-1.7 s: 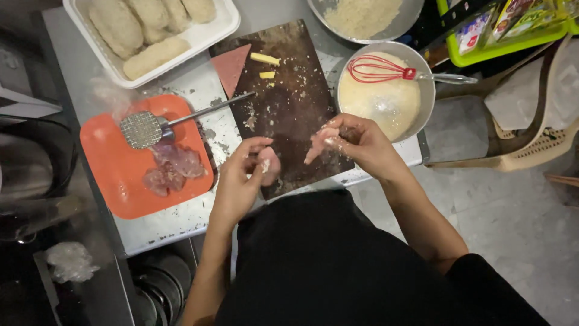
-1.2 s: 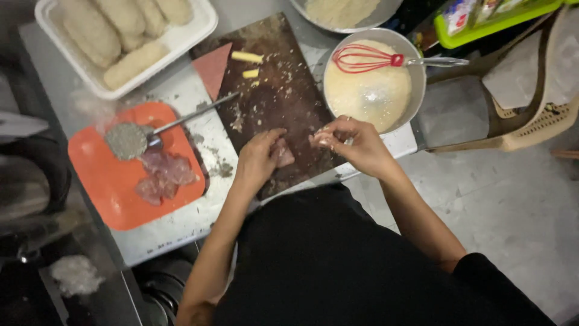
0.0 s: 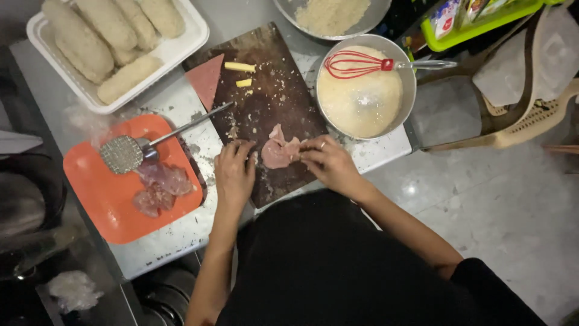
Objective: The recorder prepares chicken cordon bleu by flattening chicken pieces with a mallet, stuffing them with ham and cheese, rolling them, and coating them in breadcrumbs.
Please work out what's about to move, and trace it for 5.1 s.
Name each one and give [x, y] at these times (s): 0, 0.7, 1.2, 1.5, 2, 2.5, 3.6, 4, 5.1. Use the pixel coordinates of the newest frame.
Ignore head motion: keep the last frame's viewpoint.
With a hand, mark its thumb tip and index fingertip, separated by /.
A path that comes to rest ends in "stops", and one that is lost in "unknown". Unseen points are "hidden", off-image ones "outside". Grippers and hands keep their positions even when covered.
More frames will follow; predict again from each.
metal meat mallet: [147, 147] [147, 147] [147, 147] [147, 147] [147, 147] [147, 147] [147, 147] [145, 149] [298, 117]
rounded raw chicken piece: [275, 156] [289, 157] [283, 158] [280, 156] [282, 152] [278, 162] stops
narrow raw chicken piece: [289, 147] [294, 151] [293, 155] [290, 154] [291, 149] [293, 160] stops
left hand: [253, 159]/[251, 145] [284, 142]/[279, 136] [281, 141]/[280, 139] [281, 145]/[280, 139] [292, 161]/[297, 152] [258, 154]/[256, 145] [251, 170]/[248, 163] [206, 186]/[203, 180] [278, 182]/[278, 171]
right hand: [305, 163]/[302, 156] [303, 157]/[303, 136] [298, 161]/[297, 145] [298, 158]/[297, 154] [294, 153]/[291, 143] [314, 161]/[311, 154] [237, 135]/[227, 122] [167, 148]/[158, 140] [313, 142]/[319, 136]

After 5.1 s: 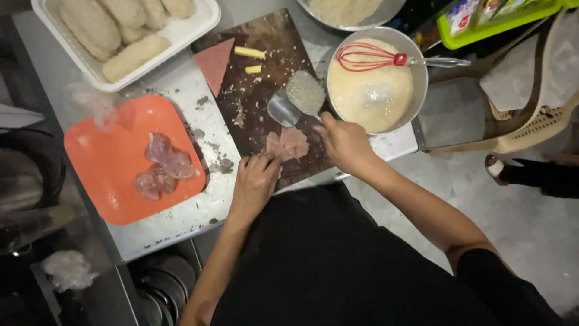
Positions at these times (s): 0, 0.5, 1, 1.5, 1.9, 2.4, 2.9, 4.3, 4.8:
metal meat mallet: [303, 103] [284, 129] [291, 127] [299, 125] [308, 124] [295, 117] [316, 128] [337, 121] [350, 130]
narrow raw chicken piece: [295, 142] [295, 142] [295, 142] [295, 142] [295, 142] [295, 142] [295, 142] [295, 142] [307, 133]
left hand: [279, 170]/[279, 159] [279, 171]/[277, 162] [281, 172]/[277, 165] [297, 182]/[296, 160] [267, 161]/[266, 150] [266, 164]/[269, 155] [269, 171]/[274, 160] [276, 144]/[271, 131] [309, 149]/[308, 137]
right hand: [316, 131]/[323, 126] [308, 141]/[307, 129] [311, 139]/[313, 133] [316, 141]/[324, 136] [326, 142]/[334, 139] [314, 138]/[319, 129] [333, 149]/[337, 141] [348, 136]/[348, 152] [359, 145]/[358, 160]

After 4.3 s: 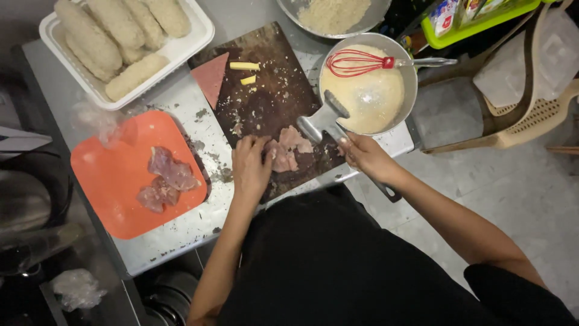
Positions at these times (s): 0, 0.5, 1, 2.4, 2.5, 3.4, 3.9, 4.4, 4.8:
metal meat mallet: [329, 125] [342, 132] [348, 132] [314, 154] [311, 155] [284, 147] [274, 141] [290, 144] [298, 148]
rounded raw chicken piece: [281, 158] [274, 149] hidden [277, 159] stops
left hand: [273, 151]/[267, 139] [305, 154]/[303, 142] [301, 153]/[302, 146] [284, 169]/[279, 163] [273, 166]/[269, 159] [268, 182]/[274, 170] [281, 183]/[276, 176] [250, 177]/[243, 178] [243, 173]/[238, 168]
right hand: [341, 139]/[343, 154] [352, 147]/[353, 161] [358, 147]/[357, 161] [334, 169]/[340, 163] [331, 170]/[336, 166] [313, 156]/[309, 144] [308, 149]/[303, 140] [308, 155]/[312, 147] [314, 160]/[320, 153]

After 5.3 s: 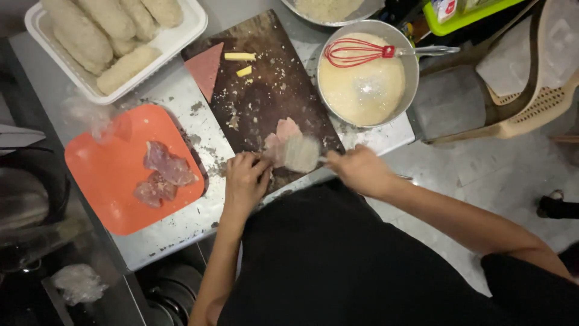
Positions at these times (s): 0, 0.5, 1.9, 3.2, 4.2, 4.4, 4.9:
metal meat mallet: [306, 155] [303, 160] [294, 158] [280, 96] [323, 120] [321, 128] [315, 112]
rounded raw chicken piece: [274, 149] [274, 149] [274, 149] [274, 149] [289, 145] stops
left hand: [267, 170]/[269, 162] [247, 158]/[247, 148] [224, 147]/[225, 134] [230, 132]/[228, 120] [278, 138]/[276, 130] [275, 143]/[272, 135] [282, 138]/[277, 132]
right hand: [332, 166]/[338, 161] [328, 172]/[333, 167] [320, 175]/[325, 168] [299, 114]/[299, 121] [337, 143]/[345, 140] [338, 147]/[348, 143] [332, 137]/[341, 133]

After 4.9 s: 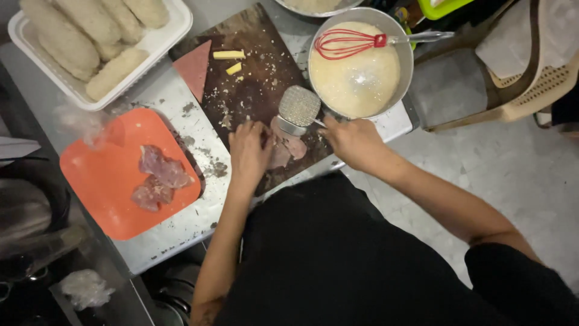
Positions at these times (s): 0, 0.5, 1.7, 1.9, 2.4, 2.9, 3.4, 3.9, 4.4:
metal meat mallet: [303, 111] [301, 125] [332, 117] [331, 117] [332, 115] [329, 117] [307, 145] [287, 118] [285, 129]
rounded raw chicken piece: [278, 152] [277, 157] [285, 148] [285, 147] [288, 134] [286, 136] [275, 145] stops
left hand: [273, 139]/[267, 134] [271, 146]/[268, 139] [274, 139]/[274, 134] [273, 131]/[272, 125] [284, 167]/[290, 152] [295, 162]/[292, 152] [278, 163]/[277, 148] [276, 168]/[282, 156] [259, 163]/[260, 154]
right hand: [322, 135]/[332, 131] [321, 140]/[331, 137] [343, 142]/[353, 143] [343, 144]/[353, 143] [344, 142]/[354, 143] [341, 144]/[352, 144] [325, 158]/[334, 154] [309, 142]/[319, 137] [311, 148]/[313, 139]

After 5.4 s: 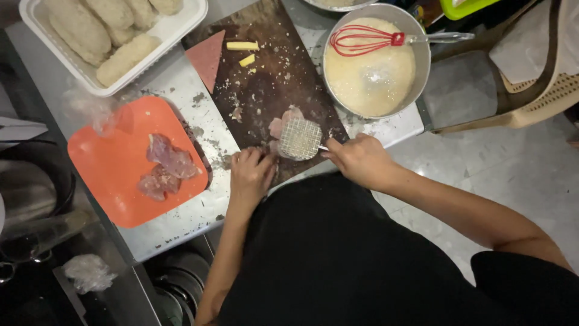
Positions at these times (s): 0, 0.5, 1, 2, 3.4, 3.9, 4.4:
metal meat mallet: [305, 141] [311, 141] [332, 127] [337, 108] [295, 96] [275, 104] [279, 117]
rounded raw chicken piece: [277, 138] [277, 138] [277, 138] [282, 126] [284, 142] stops
narrow raw chicken piece: [292, 117] [292, 117] [292, 117] [303, 123] [305, 139] stops
left hand: [276, 165]/[274, 153] [270, 161]/[274, 150] [287, 162]/[288, 148] [311, 156]/[309, 134] [256, 131]/[258, 120] [251, 143]/[248, 131] [280, 166]/[279, 155]
right hand: [326, 156]/[335, 148] [336, 160]/[342, 155] [346, 154]/[354, 149] [349, 137]/[359, 134] [314, 116]/[320, 112] [300, 127]/[300, 118] [304, 134]/[303, 122]

